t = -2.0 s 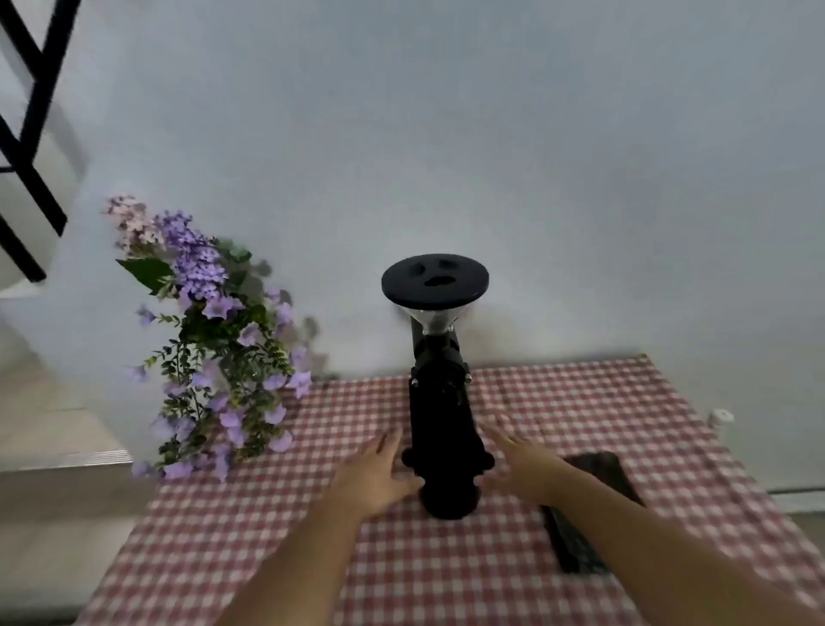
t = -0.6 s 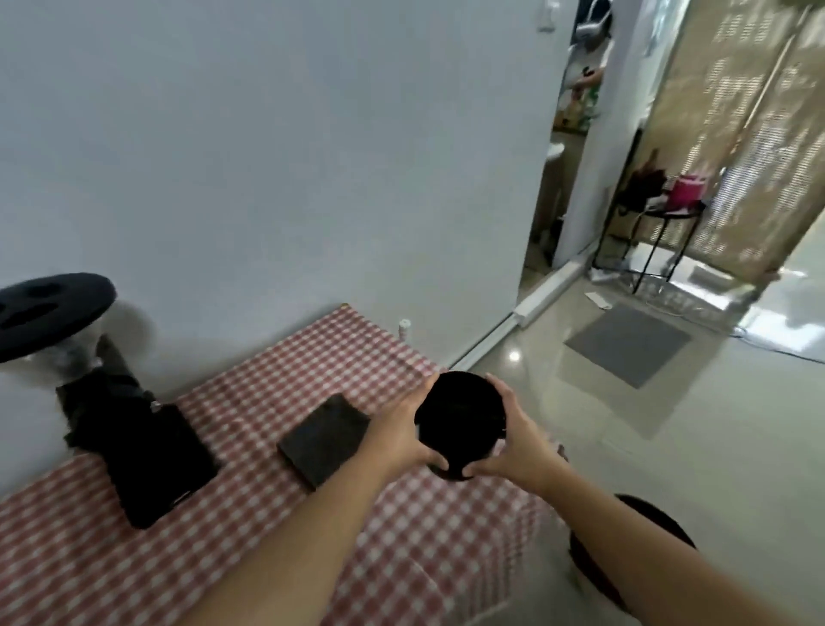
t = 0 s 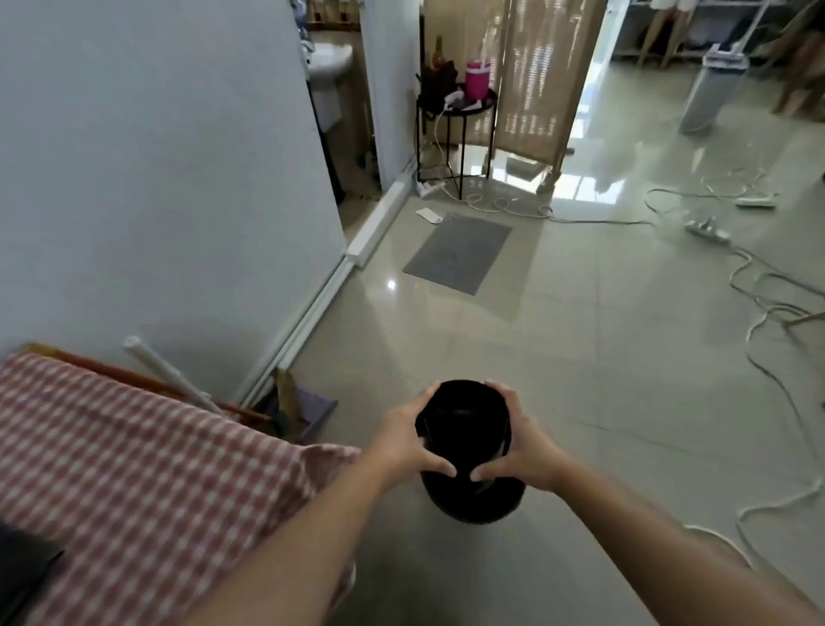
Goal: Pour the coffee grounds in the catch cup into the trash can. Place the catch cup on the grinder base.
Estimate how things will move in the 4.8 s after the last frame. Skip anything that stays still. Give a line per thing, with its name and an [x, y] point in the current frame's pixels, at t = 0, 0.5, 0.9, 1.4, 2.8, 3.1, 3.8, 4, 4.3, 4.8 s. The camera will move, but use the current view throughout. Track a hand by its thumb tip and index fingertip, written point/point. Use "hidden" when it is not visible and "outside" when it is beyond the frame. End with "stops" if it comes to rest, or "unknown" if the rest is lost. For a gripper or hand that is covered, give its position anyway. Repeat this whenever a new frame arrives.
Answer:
black catch cup: [463, 426] [477, 470] [475, 465] [476, 463] [460, 369] [395, 354] outside outside outside outside
left hand: [454, 475]/[436, 383] [474, 485]/[465, 433] [468, 438]/[463, 443] [468, 438]/[458, 434] [457, 401]/[433, 337] [403, 401]/[351, 316] outside outside outside outside
right hand: [468, 476]/[483, 380] [478, 490]/[491, 445] [488, 440]/[489, 456] [489, 440]/[485, 444] [464, 398]/[481, 333] [413, 403]/[412, 299] outside outside outside outside

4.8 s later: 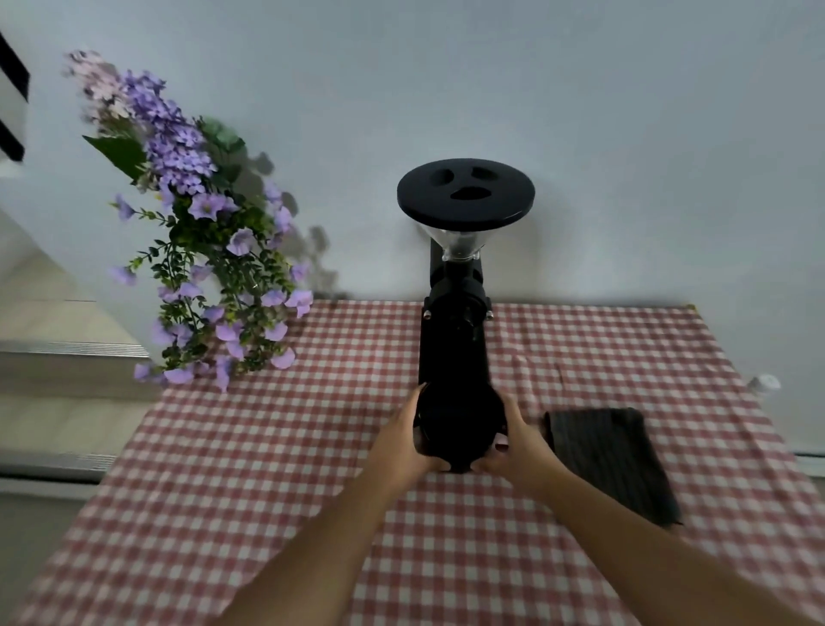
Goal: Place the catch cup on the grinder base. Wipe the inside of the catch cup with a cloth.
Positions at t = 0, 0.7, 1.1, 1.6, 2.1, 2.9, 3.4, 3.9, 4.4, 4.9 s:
black catch cup: [459, 425] [444, 427] [444, 427] [444, 427] [444, 427] [463, 436] [467, 440] [473, 438] stops
dark grey cloth: [612, 462] [612, 462] [610, 474] [652, 419] [582, 417] [493, 429] [511, 462] [504, 503] [513, 502] [523, 458]
left hand: [454, 456]/[431, 383] [600, 438]/[587, 376] [579, 426]/[575, 423] [618, 388]/[616, 392] [534, 378]/[536, 378] [463, 456]/[441, 374] [469, 476]/[448, 394] [475, 487]/[483, 383] [480, 484]/[487, 390] [486, 484]/[487, 392]
right hand: [468, 458]/[493, 383] [632, 444]/[638, 409] [629, 437]/[636, 418] [668, 405]/[670, 388] [577, 415]/[586, 391] [497, 437]/[468, 394] [488, 435]/[463, 410] [481, 459]/[463, 441] [493, 460]/[470, 442] [509, 421]/[481, 414]

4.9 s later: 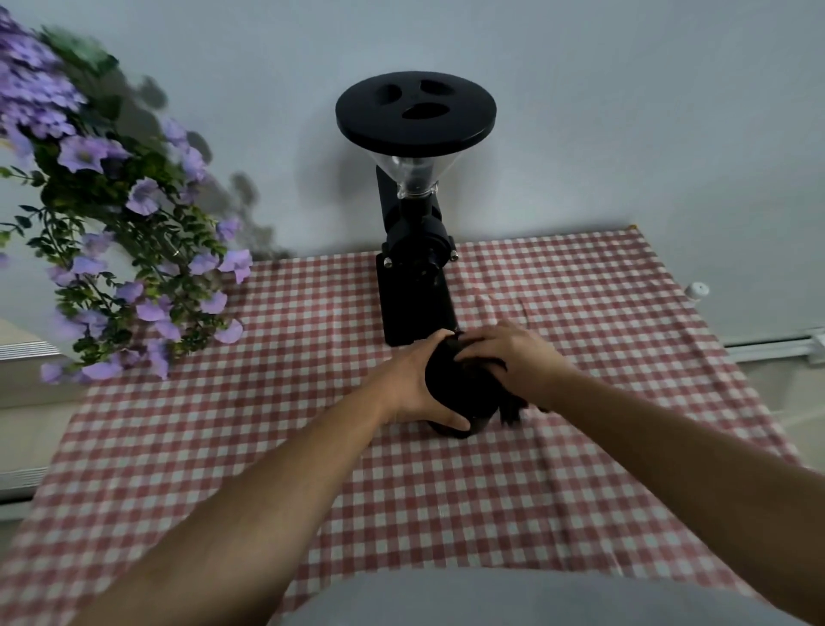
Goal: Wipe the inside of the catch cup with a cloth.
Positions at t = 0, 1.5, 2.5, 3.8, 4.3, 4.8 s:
dark grey cloth: [504, 395] [540, 440] [510, 444] [508, 382] [510, 411] [522, 401]
right hand: [486, 361]/[457, 359] [496, 393]/[471, 392] [491, 395]/[470, 383] [511, 379]/[481, 366] [484, 379]/[469, 371] [499, 353]/[485, 345]

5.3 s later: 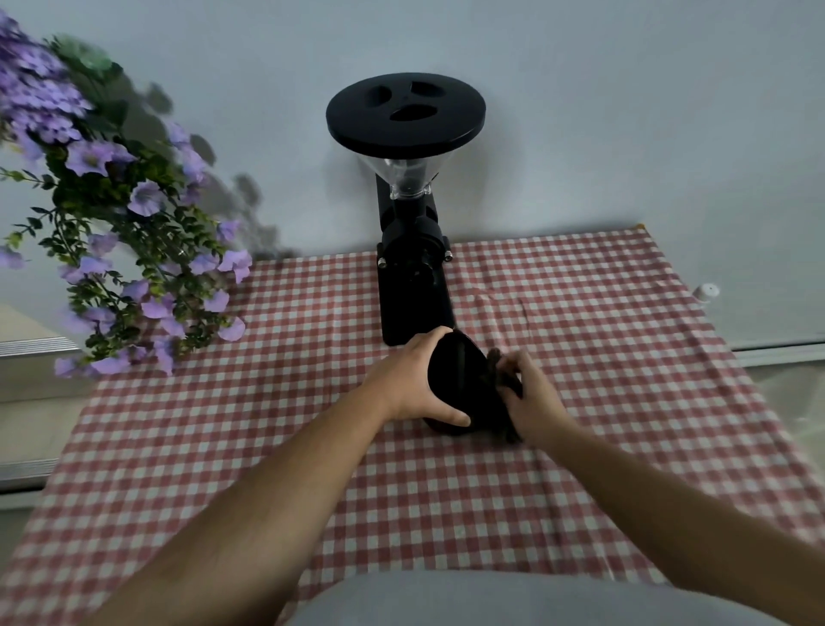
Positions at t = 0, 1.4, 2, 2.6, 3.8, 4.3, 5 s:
black catch cup: [456, 379] [454, 387] [452, 383] [451, 383] [450, 387] [449, 369] [442, 369]
dark grey cloth: [503, 398] [508, 405] [493, 415] [496, 385] [489, 407] [487, 401] [481, 397]
left hand: [469, 422]/[452, 327] [428, 428]/[455, 322] [455, 423]/[441, 321] [440, 426]/[457, 325] [435, 424]/[462, 327] [485, 387]/[420, 316] [487, 393]/[415, 326]
right hand: [502, 380]/[493, 367] [511, 377]/[496, 359] [495, 395]/[484, 370] [501, 374]/[487, 350] [499, 382]/[484, 353] [484, 376]/[478, 356] [478, 384]/[472, 361]

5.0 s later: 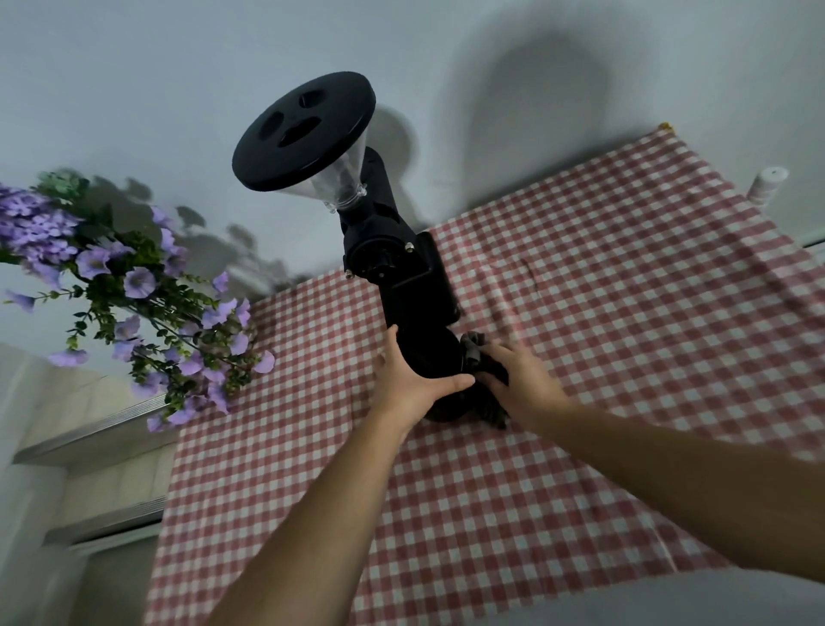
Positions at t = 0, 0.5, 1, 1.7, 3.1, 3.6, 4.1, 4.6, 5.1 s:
black catch cup: [434, 361] [432, 369] [432, 367] [432, 371] [425, 375] stops
dark grey cloth: [485, 379] [481, 377] [458, 334] [465, 351] [485, 391] [466, 385] [439, 358] [473, 402] [452, 372]
left hand: [478, 378]/[405, 324] [448, 403]/[420, 312] [443, 408]/[421, 311] [450, 410]/[419, 312] [449, 415]/[413, 321] [449, 414]/[412, 322] stops
right hand: [477, 368]/[470, 344] [473, 351]/[459, 328] [457, 322]/[442, 306] [459, 335]/[443, 319] [446, 363]/[426, 363] [429, 371]/[414, 351] [430, 358]/[419, 350] [435, 384]/[428, 375] [416, 351]/[414, 352]

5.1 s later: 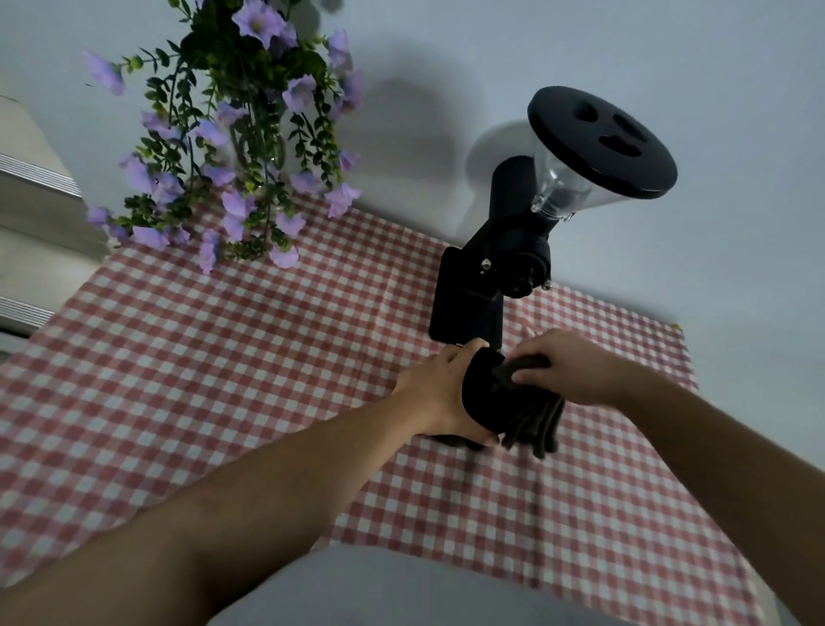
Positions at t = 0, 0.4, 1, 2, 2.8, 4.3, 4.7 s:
dark grey cloth: [532, 413] [538, 423] [519, 333] [521, 376] [541, 437] [533, 429] [527, 422]
left hand: [499, 441]/[486, 341] [496, 445]/[489, 343] [491, 442]/[480, 338] [493, 443]/[484, 341] [497, 440]/[489, 342] [480, 439]/[490, 338] [482, 443]/[493, 340]
right hand: [511, 374]/[498, 370] [519, 389]/[500, 378] [517, 378]/[481, 366] [520, 371]/[496, 360] [498, 416]/[487, 407] [551, 405]/[541, 389] [543, 396]/[529, 372]

